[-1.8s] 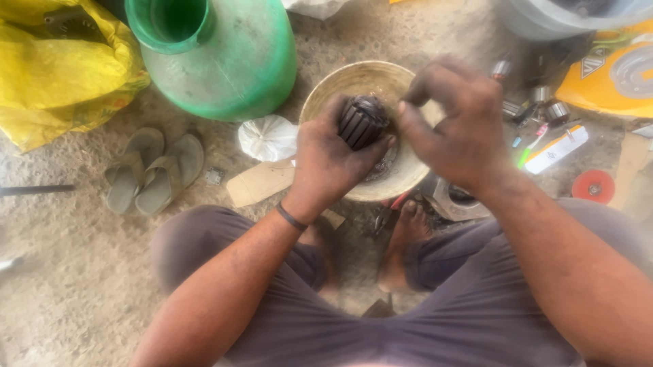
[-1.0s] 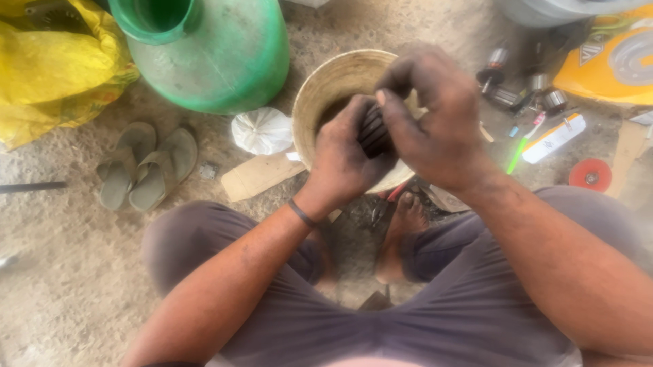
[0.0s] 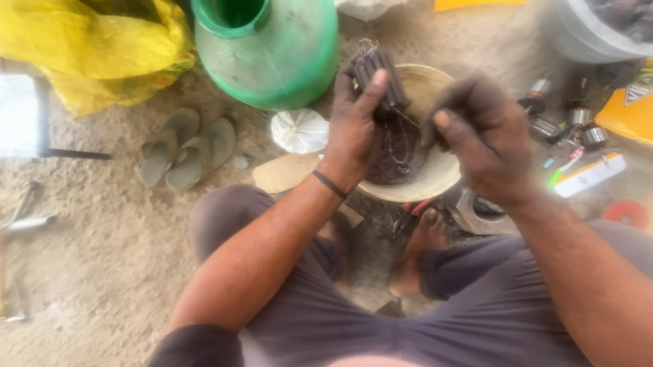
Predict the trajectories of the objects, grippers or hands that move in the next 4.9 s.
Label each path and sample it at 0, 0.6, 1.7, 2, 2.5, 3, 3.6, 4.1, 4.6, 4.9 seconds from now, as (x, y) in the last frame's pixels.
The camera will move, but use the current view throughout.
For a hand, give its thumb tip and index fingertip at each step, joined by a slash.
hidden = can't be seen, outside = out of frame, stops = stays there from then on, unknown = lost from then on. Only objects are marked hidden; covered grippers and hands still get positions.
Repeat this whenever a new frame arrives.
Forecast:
dark slotted motor armature: (379, 82) (352, 81) (413, 116) (405, 113) (403, 104) (406, 110) (378, 95) (371, 95) (429, 131) (428, 133)
thin copper wire strand: (416, 122) (445, 111) (443, 107) (442, 105) (439, 101) (447, 99) (403, 115) (408, 107) (502, 66) (510, 63)
left hand: (378, 76)/(368, 58) (345, 54)/(353, 49) (429, 146)/(433, 62) (427, 142)/(417, 53) (427, 137)/(420, 49) (395, 105)/(403, 60) (383, 78)/(391, 62) (370, 67)/(375, 56) (446, 142)/(454, 86) (424, 148)/(437, 101)
right hand: (438, 115)/(437, 113) (476, 96)/(479, 102) (525, 62)/outside (437, 130)/(441, 72) (457, 99)/(441, 99) (467, 103)/(454, 105) (413, 138)/(422, 111) (418, 110)/(416, 114) (542, 21)/(527, 38) (542, 37)/(518, 47)

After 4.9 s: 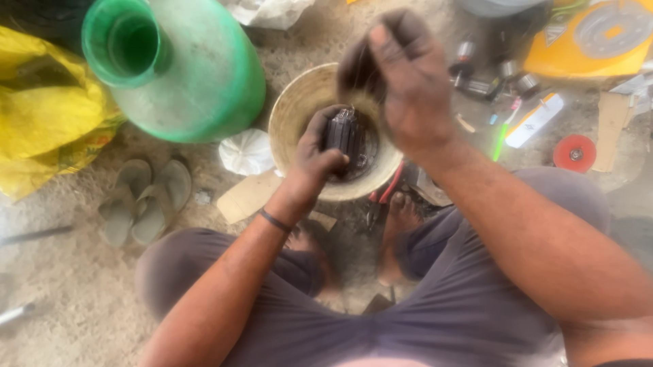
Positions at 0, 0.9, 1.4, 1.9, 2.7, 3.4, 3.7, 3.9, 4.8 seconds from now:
dark slotted motor armature: (345, 138) (265, 117) (262, 122) (302, 134) (319, 132) (274, 124) (261, 127) (259, 128) (270, 141)
thin copper wire strand: (362, 66) (320, 119) (327, 106) hidden hidden (312, 134) (317, 129) (307, 132) (302, 157)
left hand: (343, 154)/(345, 104) (237, 101)/(255, 88) (234, 110)/(269, 72) (306, 123)/(311, 109) (343, 143)/(318, 110) (266, 110)/(269, 99) (255, 106)/(258, 95) (246, 116)/(260, 94) (237, 110)/(273, 94)
right hand: (377, 36)/(365, 49) (339, 120)/(344, 122) (337, 100)/(347, 109) (417, 19)/(414, 30) (327, 116)/(328, 110) (326, 123)/(326, 127) (320, 119)/(325, 117) (322, 135)/(332, 130) (316, 157)/(340, 162)

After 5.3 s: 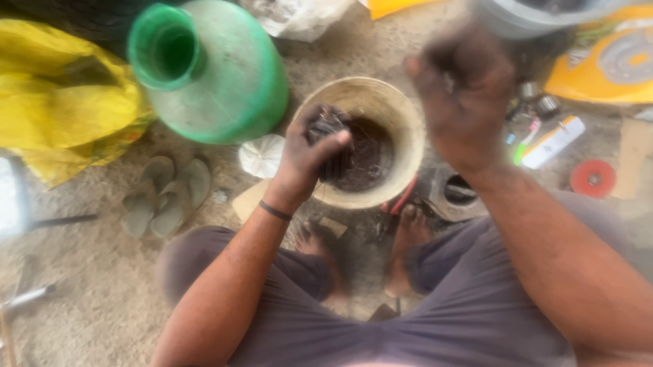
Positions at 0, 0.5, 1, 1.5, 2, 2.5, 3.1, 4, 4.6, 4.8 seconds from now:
dark slotted motor armature: (331, 143) (378, 160) (309, 110) (281, 116) (329, 121) (343, 144) (288, 116) (304, 124) (334, 133) (365, 149)
thin copper wire strand: (355, 133) (394, 109) (354, 131) (352, 114) (351, 96) (361, 109) (372, 124) (358, 114) (390, 67) (401, 87)
left hand: (346, 136)/(338, 109) (388, 182)/(386, 135) (329, 110)/(298, 86) (257, 96)/(273, 82) (351, 128)/(337, 99) (360, 154)/(348, 108) (279, 90)/(286, 82) (290, 104)/(305, 80) (350, 143)/(342, 107) (370, 170)/(373, 115)
right hand: (408, 64)/(416, 80) (392, 55)/(390, 72) (370, 121)/(385, 115) (386, 93)/(397, 101) (356, 79)/(358, 68) (340, 137)/(339, 128) (390, 88)/(389, 92) (367, 100)/(369, 111) (411, 48)/(398, 67) (422, 48)/(407, 66)

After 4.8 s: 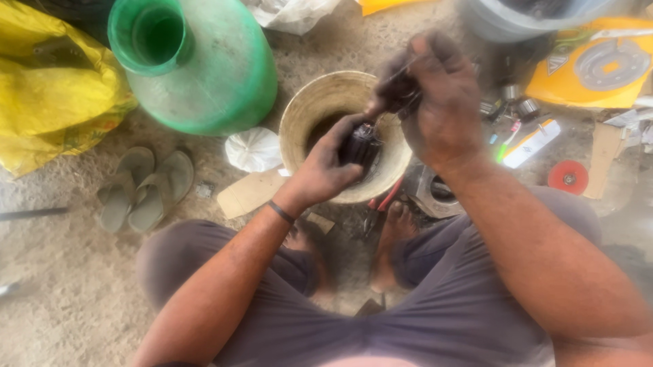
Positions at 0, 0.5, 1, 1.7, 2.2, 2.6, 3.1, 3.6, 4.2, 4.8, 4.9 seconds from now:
dark slotted motor armature: (360, 149) (345, 121) (331, 119) (274, 99) (264, 107) (329, 133) (338, 128) (308, 97) (283, 119) (288, 119) (291, 117)
thin copper wire strand: (400, 87) (442, 79) (398, 118) (328, 132) (356, 119) (442, 61) (364, 116) (361, 110) (392, 84) (339, 135) (333, 130)
left hand: (365, 170)/(369, 115) (358, 145)/(347, 88) (346, 138)/(330, 91) (277, 89)/(260, 72) (239, 83)/(258, 65) (348, 136)/(338, 108) (357, 150)/(345, 102) (305, 100)/(290, 73) (272, 97)/(276, 85) (266, 100)/(276, 87) (268, 100)/(282, 90)
right hand: (422, 48)/(407, 66) (457, 14)/(450, 54) (415, 58)/(413, 86) (344, 135)/(352, 135) (359, 110)/(371, 119) (481, 7)/(463, 31) (362, 121)/(362, 119) (377, 87)/(370, 94) (386, 85)/(384, 88) (368, 149)/(349, 143) (366, 142)/(350, 142)

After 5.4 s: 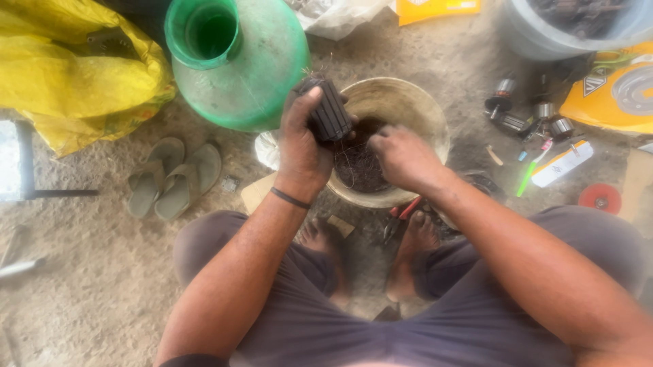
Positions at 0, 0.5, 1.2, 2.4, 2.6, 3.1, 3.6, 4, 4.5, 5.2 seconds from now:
dark slotted motor armature: (326, 110) (328, 109) (319, 105) (381, 128) (343, 108) (335, 105) (332, 111) (331, 114) (402, 146) (403, 153)
thin copper wire strand: (365, 143) (358, 144) (362, 127) (434, 118) (419, 119) (387, 121) (362, 123) (378, 110) (426, 113) (430, 130)
left hand: (314, 93)/(317, 78) (315, 95)/(317, 82) (313, 92)/(311, 78) (392, 139)/(383, 108) (342, 92)/(335, 79) (327, 79)/(329, 77) (317, 90)/(332, 74) (317, 96)/(336, 76) (419, 161)/(408, 128) (425, 165)/(412, 129)
right hand: (385, 147)/(378, 150) (375, 149)/(371, 152) (369, 131)/(361, 127) (517, 14)/(499, 41) (469, 59)/(458, 76) (364, 138)/(370, 109) (370, 130)/(368, 129) (392, 104)/(392, 110) (432, 76)/(420, 82) (430, 82)/(419, 93)

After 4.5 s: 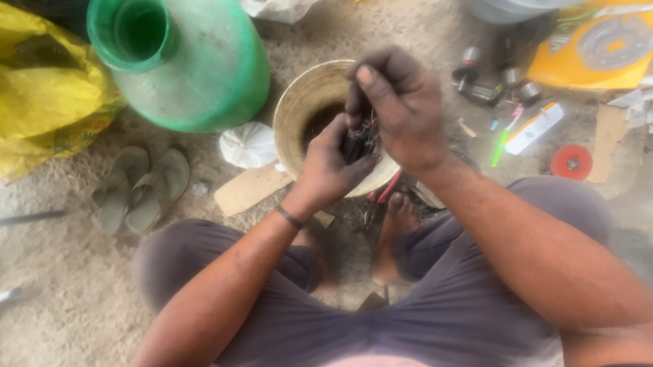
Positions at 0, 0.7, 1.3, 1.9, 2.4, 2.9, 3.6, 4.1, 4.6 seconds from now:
dark slotted motor armature: (358, 143) (358, 150) (357, 141) (347, 134) (276, 112) (290, 123) (357, 142) (342, 125) (285, 113)
thin copper wire strand: (367, 110) (374, 127) (390, 120) (410, 112) (363, 113) (332, 114) (374, 80) (379, 123) (320, 130)
left hand: (376, 156)/(362, 124) (381, 160)/(365, 125) (375, 154)/(360, 120) (350, 137)/(344, 109) (274, 89)/(269, 87) (291, 106)/(288, 85) (363, 163)/(368, 110) (350, 135)/(332, 94) (278, 94)/(275, 85)
right hand: (367, 72)/(357, 79) (366, 79)/(358, 90) (371, 74)/(363, 90) (398, 49)/(385, 67) (346, 142)/(351, 121) (348, 109)/(346, 112) (386, 54)/(372, 63) (395, 52)/(386, 72) (335, 137)/(347, 118)

